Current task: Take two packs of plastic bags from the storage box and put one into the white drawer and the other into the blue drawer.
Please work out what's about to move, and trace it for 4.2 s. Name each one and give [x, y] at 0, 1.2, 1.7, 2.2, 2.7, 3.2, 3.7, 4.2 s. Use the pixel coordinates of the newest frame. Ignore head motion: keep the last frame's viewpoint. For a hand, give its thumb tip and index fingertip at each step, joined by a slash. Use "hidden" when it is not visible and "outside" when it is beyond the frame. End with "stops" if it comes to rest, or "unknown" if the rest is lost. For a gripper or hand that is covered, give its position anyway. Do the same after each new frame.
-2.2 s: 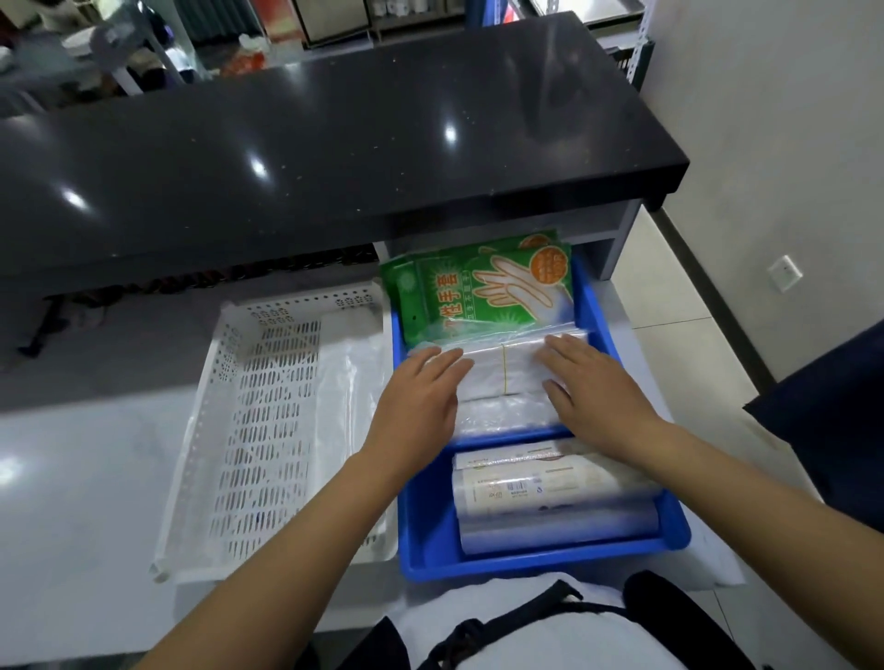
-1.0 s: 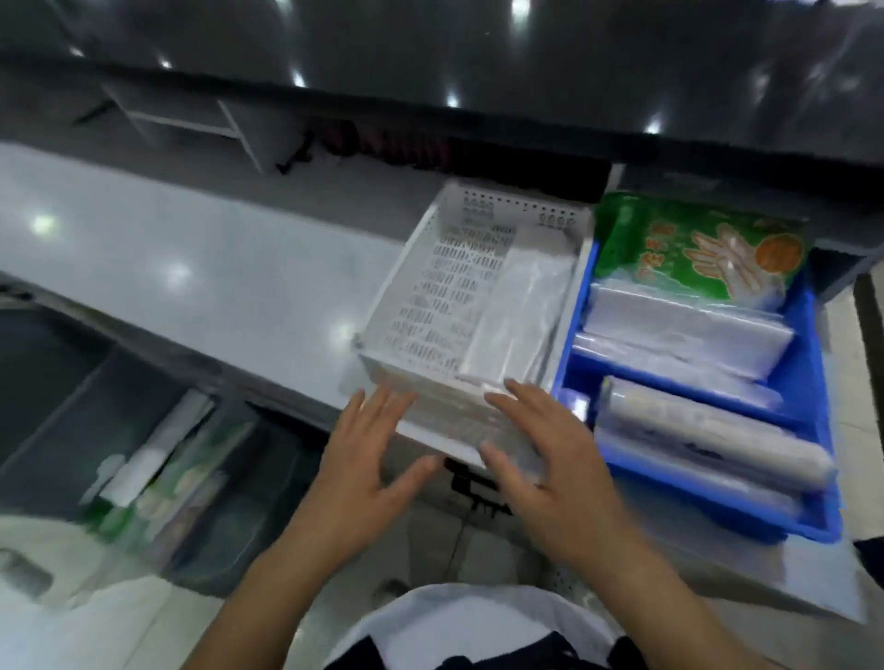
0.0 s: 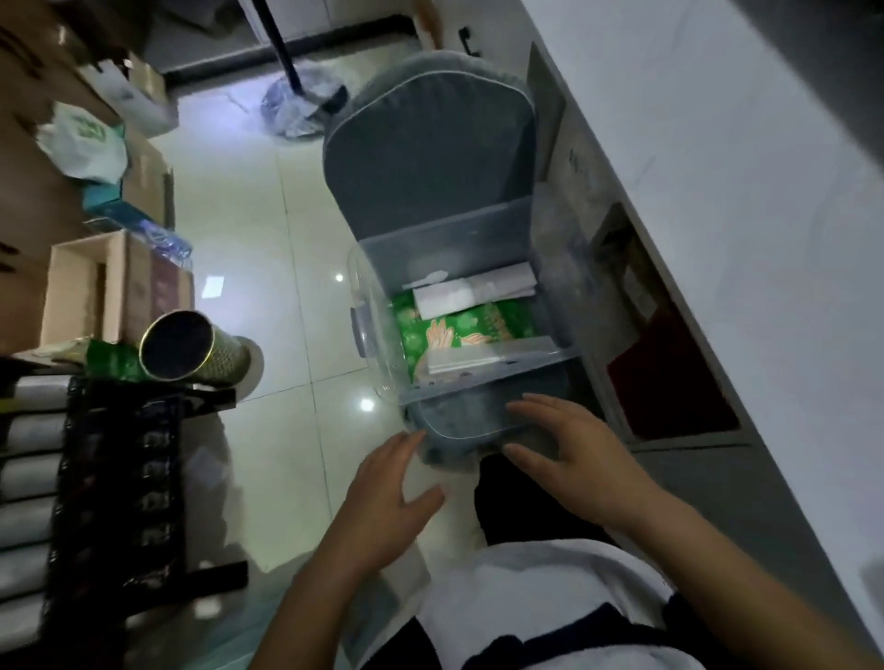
bundle of white plastic bags: [490, 355] [502, 344] [483, 287] [514, 310] [534, 322] [544, 297] [580, 256] [643, 281]
bundle of white plastic bags: [474, 290] [474, 290] [474, 290] [474, 290] [483, 287] [473, 279] [438, 286] [470, 260]
left hand: [446, 482]/[429, 423] [468, 361]/[480, 345] [458, 307]/[469, 296] [467, 306]/[468, 297] [466, 303]/[485, 279] [455, 290]/[460, 283] [438, 292]/[438, 271] [463, 256]/[468, 240]
right hand: [507, 448]/[508, 404] [497, 363]/[505, 349] [509, 291]/[511, 301] [520, 313]/[525, 306] [536, 331]/[545, 316] [545, 310]/[555, 289] [582, 262]/[588, 242] [658, 273]/[668, 259]

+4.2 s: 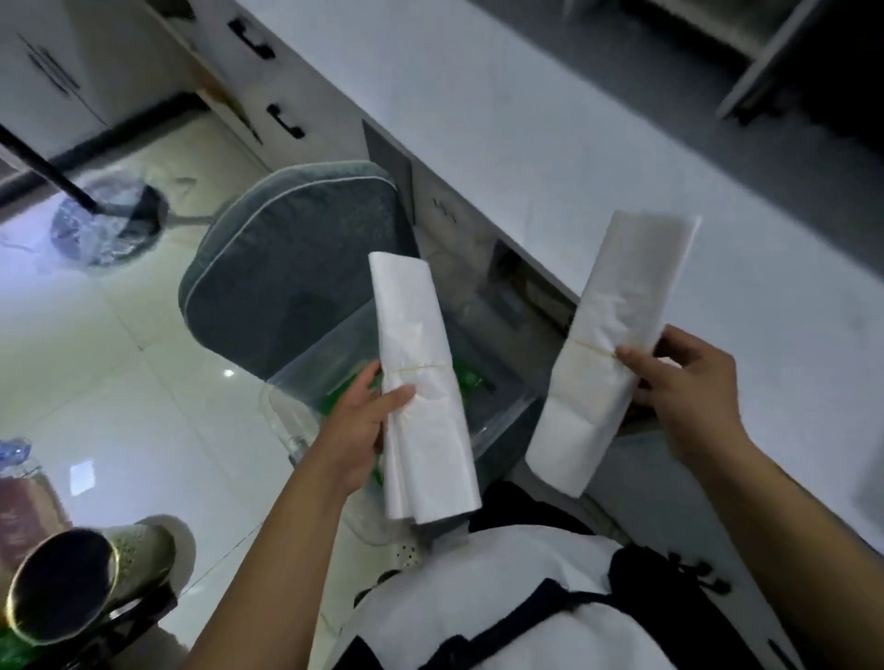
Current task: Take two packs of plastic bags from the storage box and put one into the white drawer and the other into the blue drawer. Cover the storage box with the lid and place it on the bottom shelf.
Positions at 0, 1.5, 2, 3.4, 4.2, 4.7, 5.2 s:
bundle of white plastic bags: [608, 354] outside outside hidden hidden hidden hidden
bundle of white plastic bags: [421, 380] outside outside outside outside outside outside
left hand: [418, 387]/[409, 359] outside outside/[883, 369] outside outside outside [442, 524]/[394, 489]
right hand: [618, 342]/[621, 326] outside outside outside outside outside [569, 501]/[554, 437]

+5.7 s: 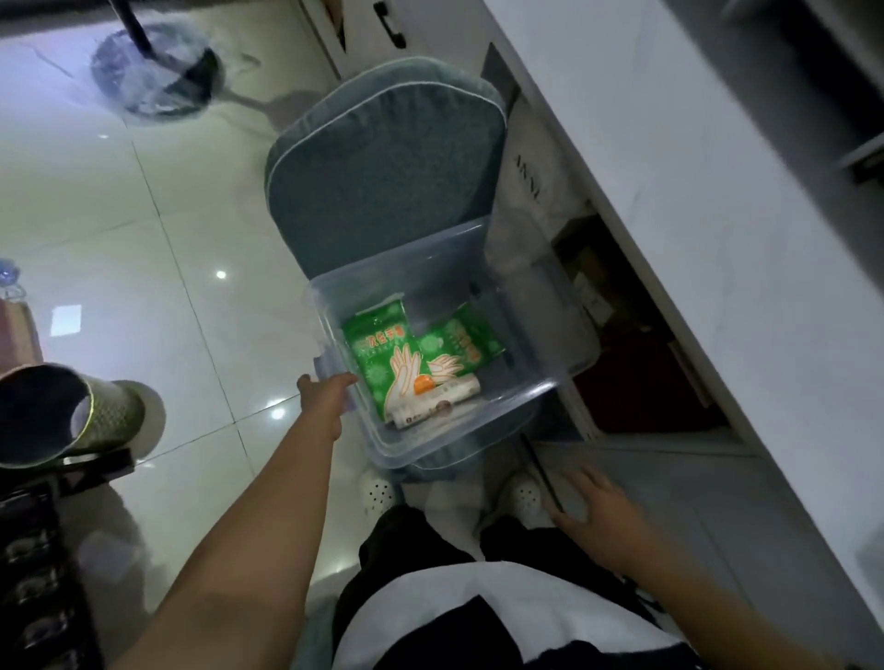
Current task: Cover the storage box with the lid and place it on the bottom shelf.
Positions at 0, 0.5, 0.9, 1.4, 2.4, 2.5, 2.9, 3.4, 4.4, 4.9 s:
clear plastic storage box: [445, 343] [456, 345] [430, 367] [437, 366] [488, 645] outside outside outside outside outside
left hand: [359, 376]/[312, 378] [343, 391]/[340, 380] [263, 479]/[245, 460] [258, 472]/[234, 445] [357, 526]/[362, 511] [387, 538]/[398, 520] outside outside outside outside
right hand: [549, 512]/[561, 467] [577, 433]/[586, 406] [499, 329]/[509, 326] [489, 334]/[486, 333] outside outside outside outside outside outside

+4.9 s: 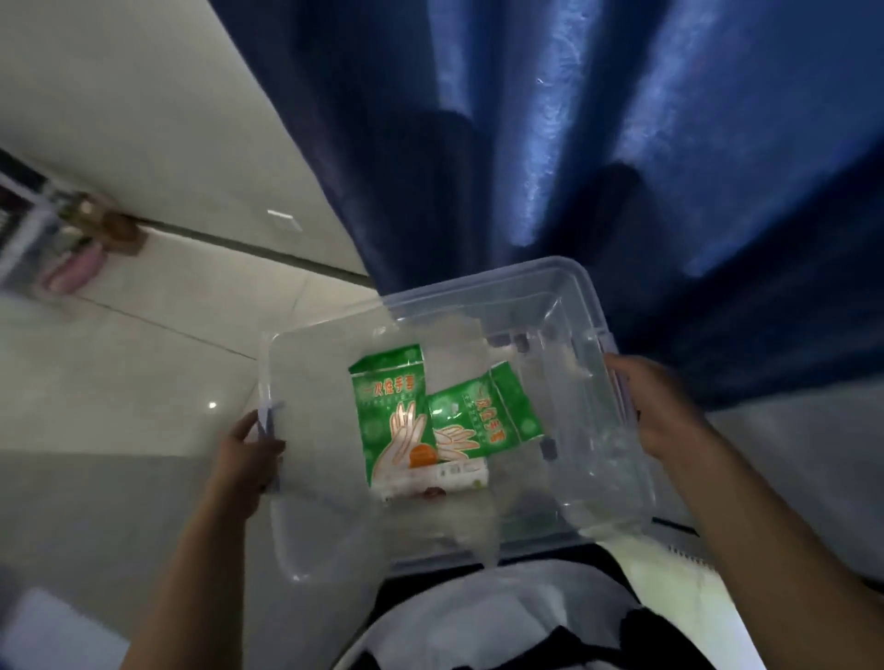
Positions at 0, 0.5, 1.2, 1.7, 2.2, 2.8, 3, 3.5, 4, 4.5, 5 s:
clear plastic storage box: [453, 421] [264, 330] [60, 233] outside outside outside outside outside outside outside outside
left hand: [281, 451]/[278, 412] [128, 422]/[124, 425] outside outside outside outside outside outside outside outside outside
right hand: [592, 358]/[586, 367] [307, 212]/[318, 221] [97, 127]/[95, 129] outside outside outside outside outside outside outside outside

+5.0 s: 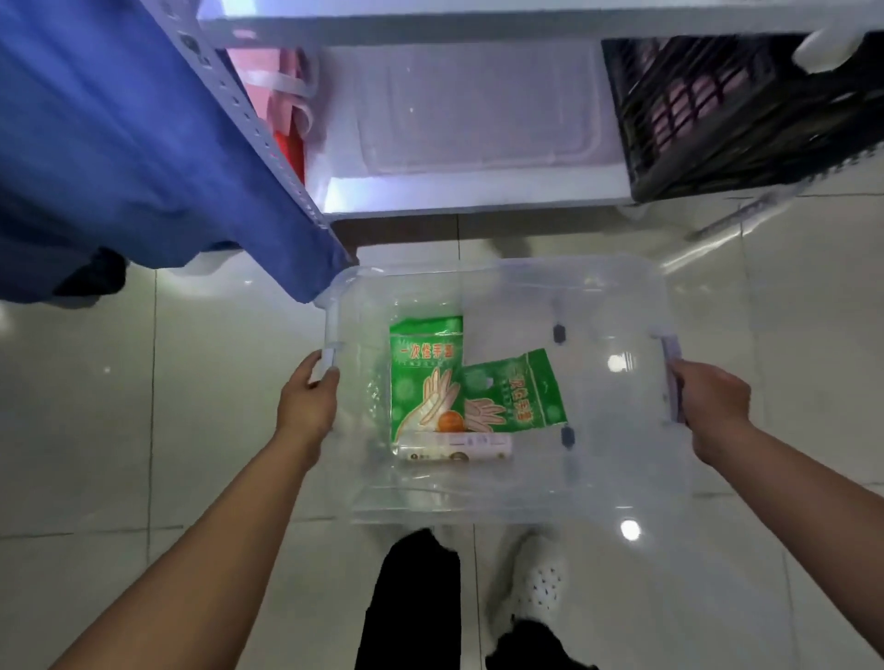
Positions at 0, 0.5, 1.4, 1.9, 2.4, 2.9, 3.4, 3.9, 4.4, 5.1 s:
clear plastic storage box: [500, 391] [493, 330] [503, 340] [500, 356] [494, 369] stops
clear plastic lid: [477, 108] [477, 108] [499, 159] [491, 241] [493, 266] [488, 256] [534, 274] [489, 334] [494, 353] [497, 368]
left hand: [335, 365]/[329, 349] [384, 297]/[373, 288] [442, 214]/[444, 196] [424, 300]/[429, 283] [424, 316]/[433, 293] [394, 328]/[405, 317] [416, 277]/[395, 252] [333, 248]/[311, 228] [374, 320]/[356, 303] [375, 358]/[376, 350]
right hand: [663, 359]/[660, 380] [597, 305]/[597, 302] [591, 302]/[605, 282] [580, 326]/[611, 297] [580, 344]/[618, 307] [571, 335]/[594, 300] [606, 272]/[671, 249] [619, 314]/[618, 316] [586, 356]/[597, 352] [591, 370]/[597, 365]

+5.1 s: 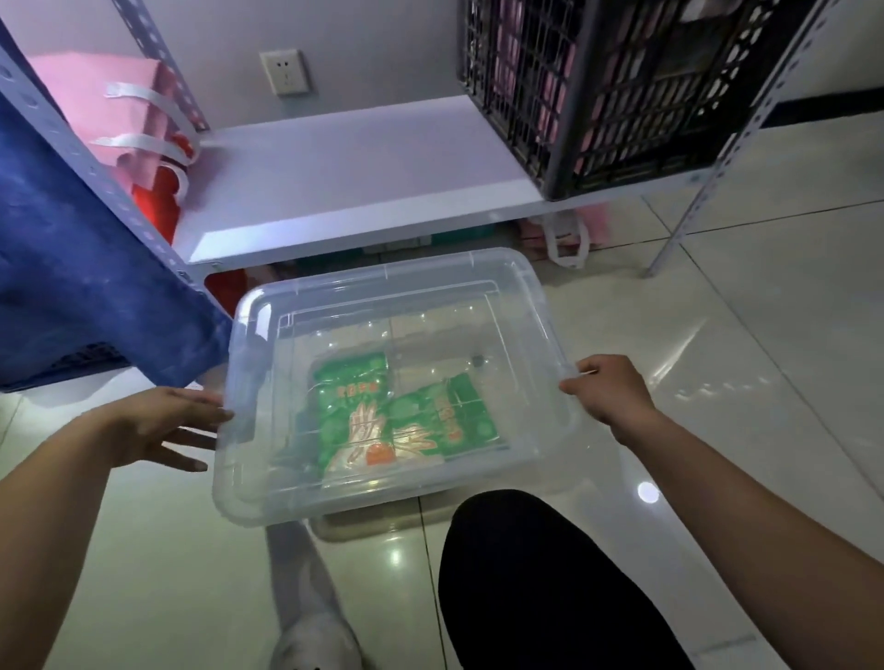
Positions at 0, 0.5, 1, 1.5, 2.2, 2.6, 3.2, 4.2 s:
clear plastic storage box: [407, 403] [407, 403] [407, 403] [407, 403] [437, 388] [423, 246] [347, 123] [353, 96]
clear plastic lid: [398, 380] [434, 379] [438, 378] [439, 374] [434, 345] [418, 165] [331, 13] outside
left hand: [232, 420]/[240, 413] [274, 401]/[247, 379] [288, 402]/[265, 390] [282, 420]/[268, 411] [277, 434]/[271, 414] [125, 294]/[152, 277] [149, 142]/[105, 103] [256, 123]/[231, 1]
right hand: [555, 385]/[563, 379] [583, 347]/[617, 347] [578, 355]/[594, 350] [589, 375]/[601, 375] [596, 378]/[608, 362] [666, 251]/[666, 241] [513, 88]/[563, 17] [465, 92]/outside

